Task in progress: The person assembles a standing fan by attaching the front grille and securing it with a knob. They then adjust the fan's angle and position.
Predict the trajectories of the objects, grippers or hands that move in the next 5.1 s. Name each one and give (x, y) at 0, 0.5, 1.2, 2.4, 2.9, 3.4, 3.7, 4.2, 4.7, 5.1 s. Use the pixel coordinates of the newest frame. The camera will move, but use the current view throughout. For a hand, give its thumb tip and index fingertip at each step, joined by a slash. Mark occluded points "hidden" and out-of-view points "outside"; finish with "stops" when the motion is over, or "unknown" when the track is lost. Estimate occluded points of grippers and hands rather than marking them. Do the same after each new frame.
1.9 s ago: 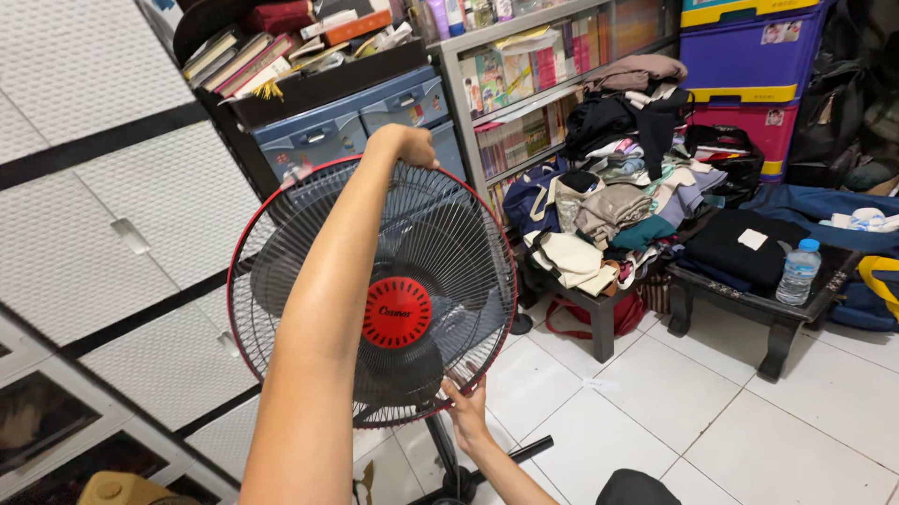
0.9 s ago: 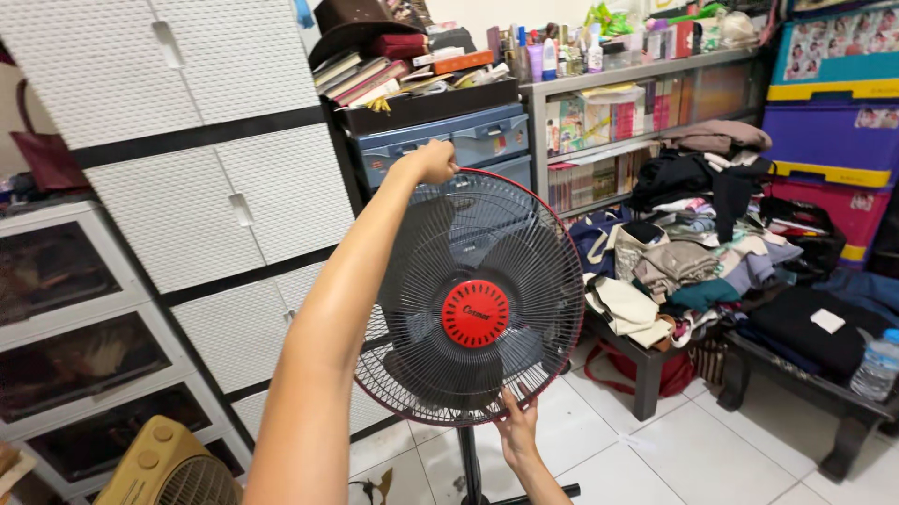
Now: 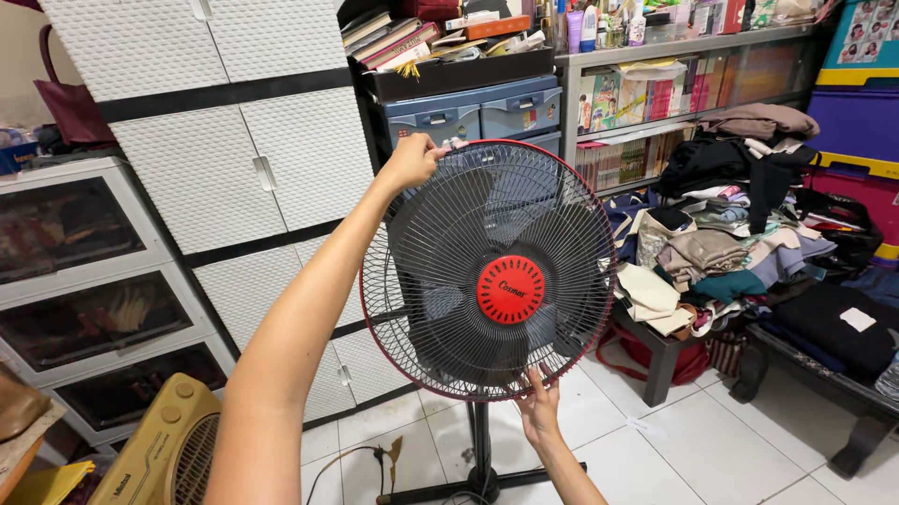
black standing fan with red-rimmed grille: (496, 278) (498, 278) (497, 276) (494, 281) (499, 281) (493, 276) (489, 283) (466, 301) (474, 303) (485, 304)
small thin metal tool: hidden hidden hidden hidden hidden hidden hidden outside outside (586, 475)
left hand: (440, 151)/(433, 155) (445, 153)/(438, 155) (443, 148)/(433, 151) (441, 153)/(435, 151) (403, 203)/(397, 193) (442, 389)/(414, 359) (461, 406)/(427, 373) (441, 429)/(414, 403) (441, 432)/(416, 405) (450, 420)/(424, 397)
right hand: (532, 372)/(541, 361) (531, 372)/(540, 360) (536, 370)/(542, 362) (529, 375)/(543, 366) (534, 382)/(546, 369) (529, 384)/(543, 369) (543, 405)/(549, 380) outside outside (594, 454)/(592, 445)

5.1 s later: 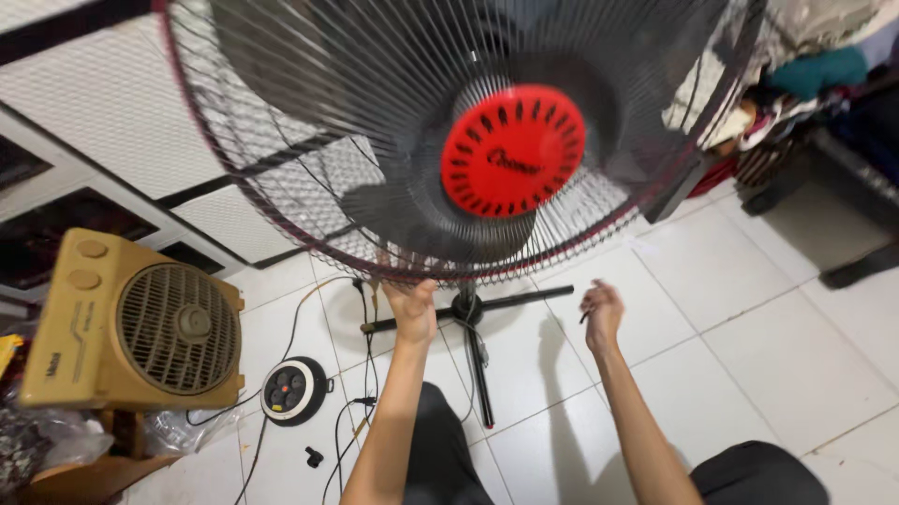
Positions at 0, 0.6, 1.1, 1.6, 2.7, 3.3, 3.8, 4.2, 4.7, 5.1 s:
black standing fan with red-rimmed grille: (485, 119) (474, 147) (526, 39) outside outside outside outside outside outside outside
small thin metal tool: (584, 316) (554, 86) (628, 101) outside outside outside outside hidden hidden hidden
left hand: (433, 282)/(398, 251) (422, 330)/(400, 301) outside outside outside outside outside outside outside outside
right hand: (595, 294)/(595, 284) (457, 138)/(572, 8) (530, 136)/outside outside outside outside outside outside outside outside

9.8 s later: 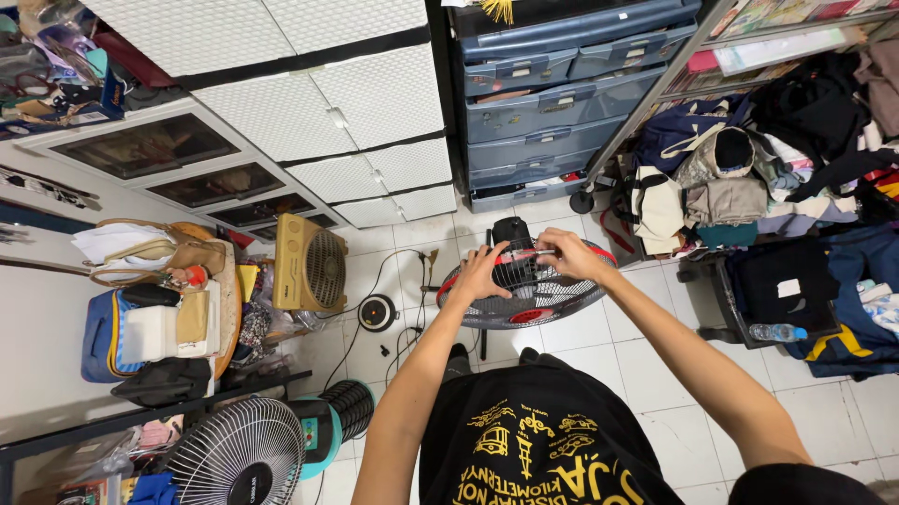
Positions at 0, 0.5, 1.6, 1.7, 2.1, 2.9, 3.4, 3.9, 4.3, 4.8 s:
small thin metal tool: (539, 251) hidden hidden hidden hidden hidden (587, 287) (572, 318) (590, 346) (636, 412)
left hand: (507, 300)/(507, 241) (506, 301)/(505, 243) (504, 300)/(504, 241) (504, 302)/(506, 243) (504, 302)/(504, 242) (506, 311)/(493, 251) (499, 309)/(475, 255) (486, 337)/(450, 295) (475, 373)/(463, 350) (500, 439)/(502, 420)
right hand: (537, 254)/(542, 249) (535, 250)/(541, 246) (532, 245)/(538, 248) (531, 245)/(539, 250) (532, 249)/(530, 248) (554, 283)/(562, 251) (582, 281)/(586, 264) (566, 320)/(569, 312) (585, 346)/(578, 330) (631, 413)/(613, 414)

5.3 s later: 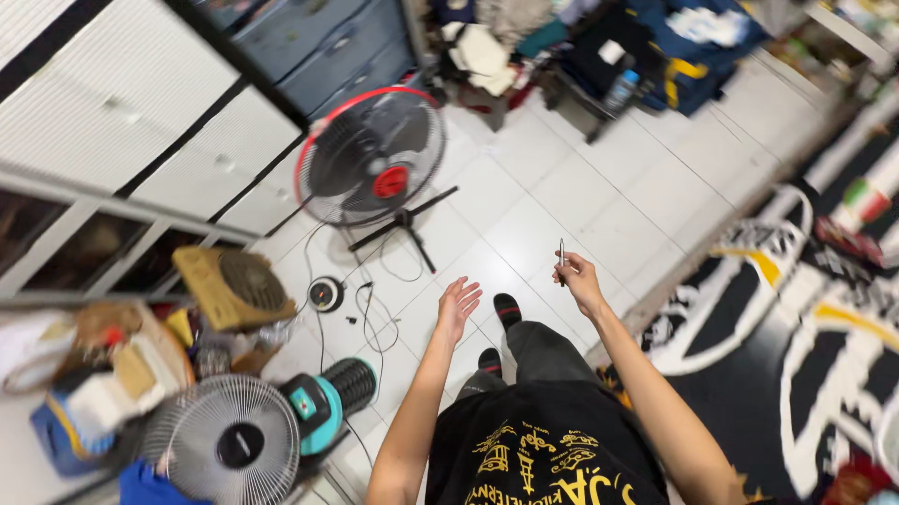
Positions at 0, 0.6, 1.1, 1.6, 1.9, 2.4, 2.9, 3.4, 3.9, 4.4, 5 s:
small thin metal tool: (562, 260) (682, 414) (767, 430) hidden hidden hidden hidden hidden hidden hidden hidden
left hand: (458, 281)/(466, 277) (628, 338)/(630, 340) (654, 353)/(655, 349) (476, 264)/(491, 256) (393, 272)/(413, 255) (356, 266)/(372, 241) (353, 247)/(366, 215) (341, 238)/(358, 204) (343, 247)/(368, 218) (335, 243)/(358, 213) (338, 244)/(357, 214)
right hand: (560, 267)/(555, 255) (675, 416)/(678, 413) (714, 440)/(721, 439) (631, 279)/(623, 269) (547, 211)/(536, 205) (464, 166)/(453, 166) (445, 130)/(432, 135) (448, 100)/(429, 115) (433, 97)/(426, 119) (431, 100)/(423, 117) (427, 107)/(420, 124)

